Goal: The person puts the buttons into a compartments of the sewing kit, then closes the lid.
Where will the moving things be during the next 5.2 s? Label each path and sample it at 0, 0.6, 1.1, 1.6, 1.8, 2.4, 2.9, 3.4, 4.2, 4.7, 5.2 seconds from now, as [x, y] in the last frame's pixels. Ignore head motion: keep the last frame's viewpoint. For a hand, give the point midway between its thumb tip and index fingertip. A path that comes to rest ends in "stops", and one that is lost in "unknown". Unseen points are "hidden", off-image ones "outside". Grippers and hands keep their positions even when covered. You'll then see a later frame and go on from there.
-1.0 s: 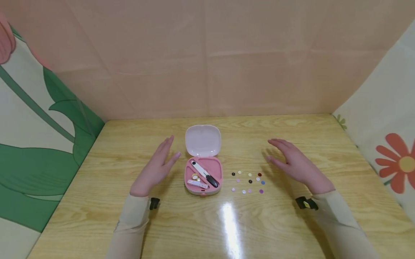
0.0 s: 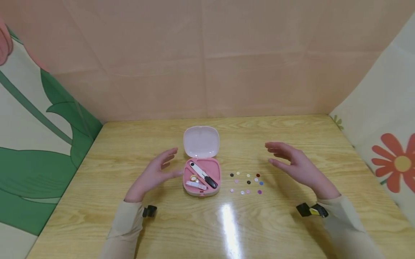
purple button: [259, 192] [259, 192] [259, 192] [259, 192] [259, 192] [259, 192] [259, 192] [260, 192] [260, 191] [258, 187] [256, 183]
left hand: [188, 160] [195, 168] [198, 170] [202, 173] stops
right hand: [275, 153] [276, 164] [272, 176] [271, 182] [269, 185] [266, 188] [264, 188] [264, 188] [265, 189] [266, 188] [263, 180]

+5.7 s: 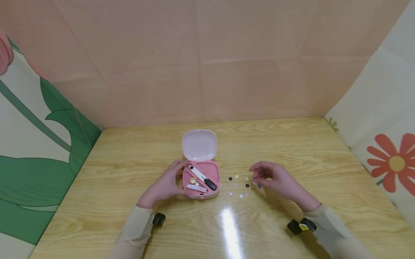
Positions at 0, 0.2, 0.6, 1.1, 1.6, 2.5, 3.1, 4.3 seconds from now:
purple button: [255, 181] [254, 178] [251, 176] [248, 173] [241, 171] [225, 170] [218, 169] [214, 169]
right hand: [260, 176] [260, 174] [258, 173] [253, 170] [247, 167] [232, 166] [225, 165] [221, 165]

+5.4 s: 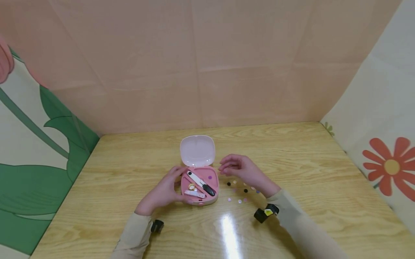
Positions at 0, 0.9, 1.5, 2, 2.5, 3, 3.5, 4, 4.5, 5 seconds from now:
right hand: [230, 167] [257, 171] [263, 176] [263, 177] [262, 179] [262, 180] [262, 180] [262, 180] [262, 178] [265, 176]

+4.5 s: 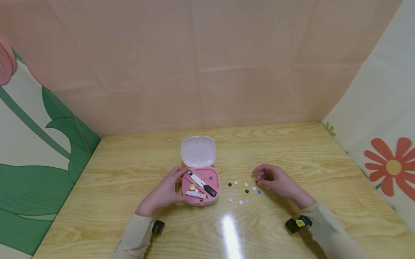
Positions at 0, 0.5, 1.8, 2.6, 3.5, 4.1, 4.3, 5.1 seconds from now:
dark red button: [257, 182] [258, 181] [250, 173] [233, 167] [219, 176] [218, 177] [217, 177] [215, 181]
right hand: [263, 179] [266, 177] [259, 166] [243, 160] [226, 170] [224, 172] [225, 172] [239, 166]

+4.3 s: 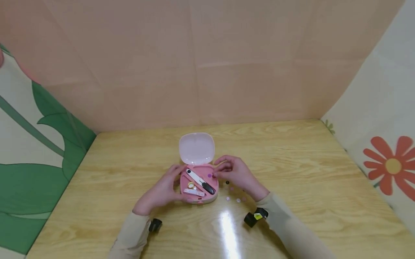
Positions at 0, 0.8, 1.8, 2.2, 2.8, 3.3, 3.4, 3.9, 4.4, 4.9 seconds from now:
right hand: [222, 170] [237, 165] [264, 183] stops

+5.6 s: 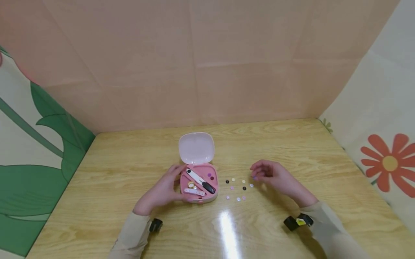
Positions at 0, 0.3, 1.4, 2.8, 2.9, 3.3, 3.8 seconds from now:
blue button: [255, 179] [253, 176] [243, 170] [227, 169] [226, 169] [219, 171] [212, 173]
right hand: [261, 174] [258, 173] [250, 165] [234, 165] [233, 165] [226, 167] [220, 168]

